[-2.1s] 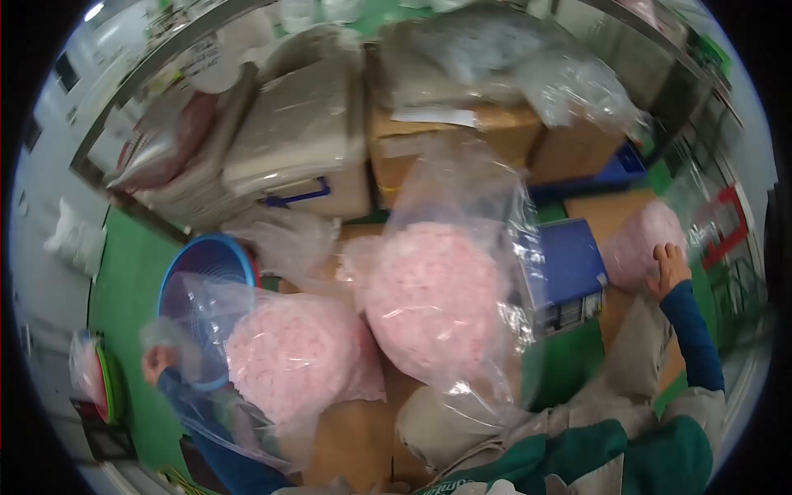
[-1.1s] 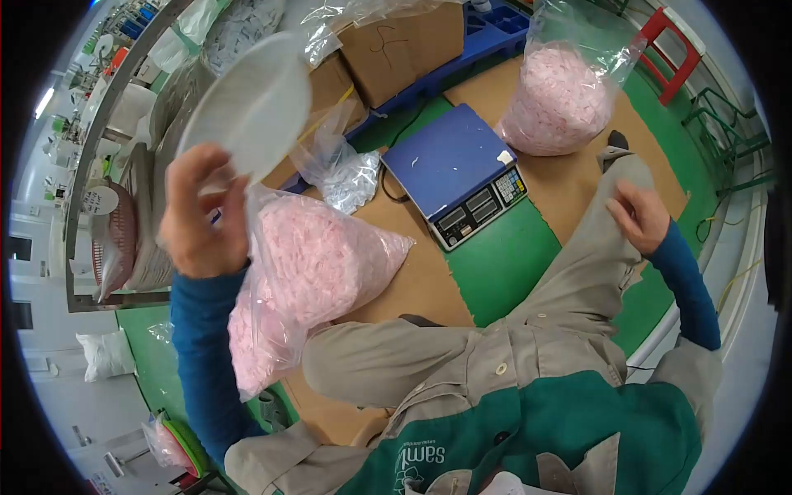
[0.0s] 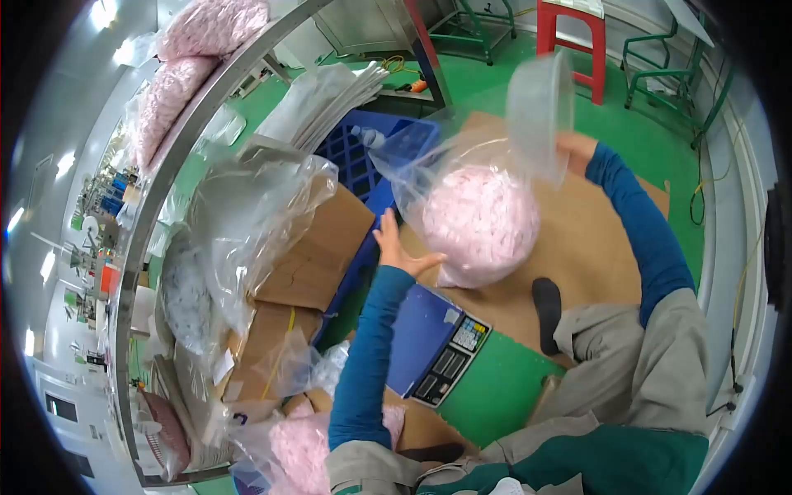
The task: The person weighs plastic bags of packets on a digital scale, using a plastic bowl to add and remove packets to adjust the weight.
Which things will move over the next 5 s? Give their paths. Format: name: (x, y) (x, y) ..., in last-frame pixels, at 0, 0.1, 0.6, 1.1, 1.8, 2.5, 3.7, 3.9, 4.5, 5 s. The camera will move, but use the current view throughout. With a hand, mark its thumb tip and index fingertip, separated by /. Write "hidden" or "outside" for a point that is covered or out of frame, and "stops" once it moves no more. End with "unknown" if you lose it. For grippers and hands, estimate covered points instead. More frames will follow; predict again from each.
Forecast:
translucent plastic bowl: (541, 118) (527, 169) (438, 121) (343, 184) (274, 237) hidden (223, 490) (233, 484) outside outside
clear bag of pink packets: (478, 220) (472, 218) (491, 236) (401, 312) (360, 350) (348, 350) stops
left hand: (440, 256)/(390, 209) (458, 235)/(420, 199) (416, 208)/(428, 219) (263, 333)/(272, 322) (265, 400)/(265, 389) (237, 424)/(223, 416) outside outside outside outside
right hand: (550, 138)/(534, 137) (525, 140)/(512, 140) (468, 122)/(463, 136) (330, 158)/(318, 206) (299, 230)/(306, 252) (160, 421)/(135, 283) outside/(208, 464) outside/(220, 451) outside outside

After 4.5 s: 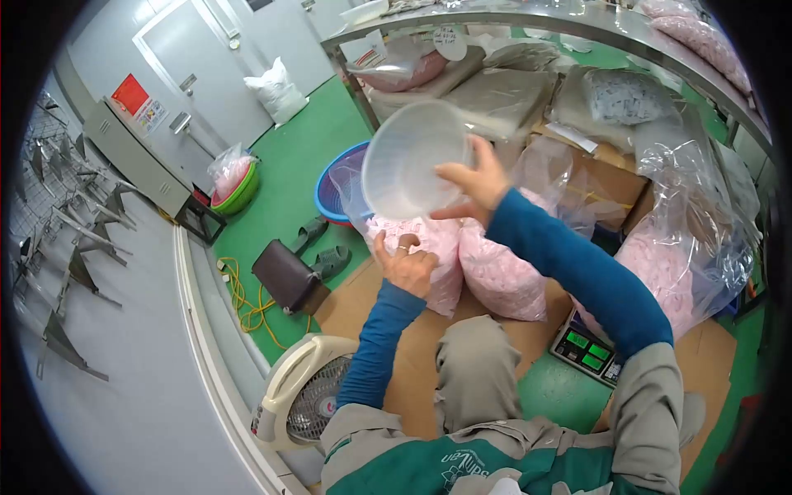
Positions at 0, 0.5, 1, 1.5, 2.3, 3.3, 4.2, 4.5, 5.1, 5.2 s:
translucent plastic bowl: (418, 161) (393, 194) (412, 219) (396, 203) (398, 191) (739, 178) (713, 265) (701, 250) (721, 251) (715, 262)
clear bag of pink packets: (662, 266) (662, 266) (662, 266) (662, 266) (662, 266) (655, 285) (666, 304) (667, 298) (654, 289) (654, 289)
clear bag of pink packets: (418, 254) (399, 244) (405, 244) (422, 246) stops
left hand: (428, 264)/(432, 262) (352, 267)/(338, 264) (371, 240)/(366, 246) (360, 231)/(359, 192) (343, 236)/(315, 199) (677, 226)/(678, 201) (709, 291)/(714, 300) (690, 264)/(701, 267) (633, 247)/(627, 217) (623, 249)/(618, 228)
right hand: (441, 171)/(458, 139) (423, 205)/(391, 181) (424, 228)/(424, 210) (422, 201)/(413, 201) (428, 191)/(416, 190) (764, 205)/(752, 195) (724, 276)/(713, 257) (715, 257)/(712, 222) (754, 247)/(757, 213) (748, 253)/(751, 218)

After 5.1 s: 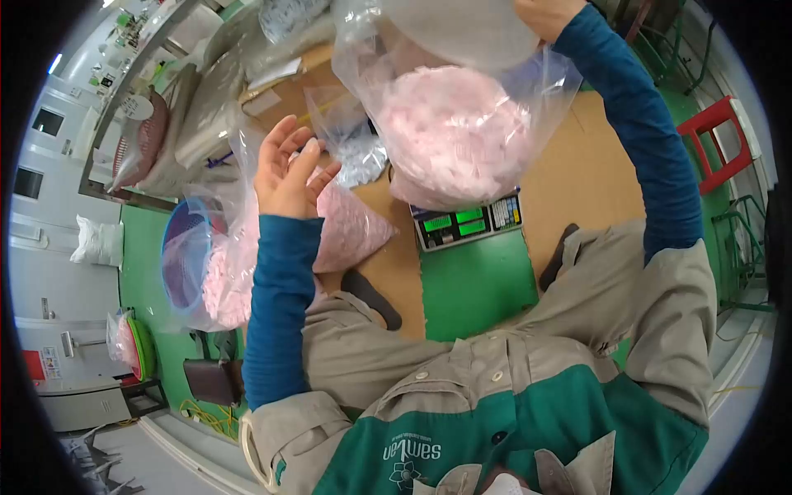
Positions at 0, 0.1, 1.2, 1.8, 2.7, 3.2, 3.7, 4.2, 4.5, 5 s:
translucent plastic bowl: (464, 25) (459, 47) outside (159, 286) (163, 275) outside outside outside outside outside
left hand: (314, 146)/(293, 121) (323, 151)/(311, 133) (330, 185)/(326, 156) (219, 345)/(222, 340) (147, 364)/(141, 355) (258, 187)/(272, 168) (341, 168)/(349, 163) (329, 165)/(339, 160) (320, 166)/(331, 161) (329, 158)/(342, 154)
right hand: outside outside outside (187, 284)/(147, 270) (193, 261)/(187, 248) outside outside outside outside outside

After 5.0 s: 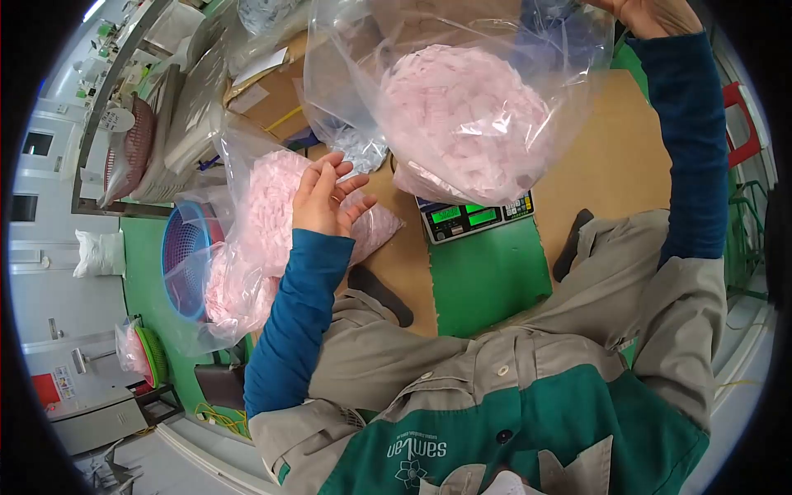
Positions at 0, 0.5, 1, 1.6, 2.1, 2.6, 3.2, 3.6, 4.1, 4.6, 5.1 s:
translucent plastic bowl: outside outside outside (588, 126) (592, 164) (495, 268) stops
clear bag of pink packets: (468, 118) (468, 118) (468, 118) (468, 118) (468, 118) (468, 118) (468, 118) (468, 118) (470, 119) (569, 115) (741, 228)
left hand: (326, 164)/(340, 156) (334, 164)/(345, 158) (341, 165)/(355, 160) (331, 172)/(345, 165) (329, 187)/(344, 177) (369, 201)/(378, 195) (381, 201)/(389, 192) (383, 204)/(384, 189) (424, 83)/(380, 39) (620, 1)/(616, 26) (737, 157)/(737, 154)

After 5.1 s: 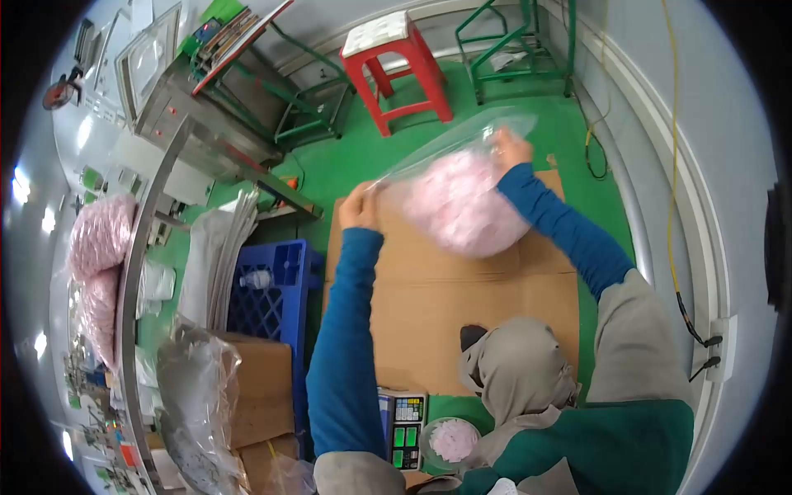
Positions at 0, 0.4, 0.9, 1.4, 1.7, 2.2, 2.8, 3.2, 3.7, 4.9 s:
clear bag of pink packets: (464, 198) (494, 169) (463, 294) stops
clear bag of pink packets: outside outside outside outside outside outside outside outside outside (300, 460)
left hand: (371, 193)/(372, 184) (311, 345)/(323, 341) outside outside outside outside outside outside outside outside
right hand: (499, 132)/(499, 145) (544, 97)/(544, 106) (479, 85)/(487, 78) (298, 493)/(273, 481) outside outside outside outside (202, 475)/(204, 475) (397, 441)/(393, 429)

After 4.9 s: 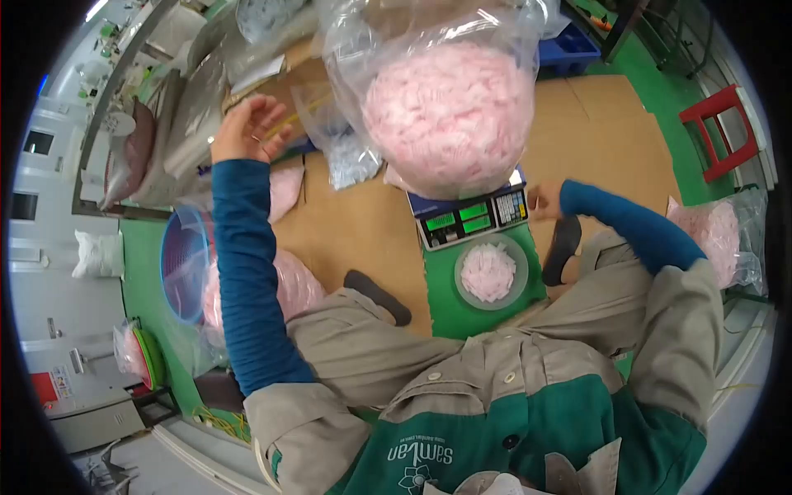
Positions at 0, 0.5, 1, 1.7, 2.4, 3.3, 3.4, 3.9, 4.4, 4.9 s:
translucent plastic bowl: (490, 272) (473, 275) (308, 53) hidden hidden (154, 257) (132, 284) (211, 296) (215, 238) (228, 231)
clear bag of pink packets: (262, 291) (262, 291) (262, 291) (262, 291) (262, 291) (262, 291) (262, 291) (245, 312) (238, 290) (218, 319)
left hand: (244, 104)/(259, 100) (221, 154)/(236, 144) (223, 143)/(234, 133) (261, 156)/(273, 165) (293, 184)/(290, 180) (208, 341)/(171, 327) (217, 353)/(189, 337) (190, 339)/(190, 339) (190, 302)/(194, 306) (200, 306)/(146, 269)
right hand: (534, 221)/(536, 209) (501, 268)/(490, 257) outside unknown

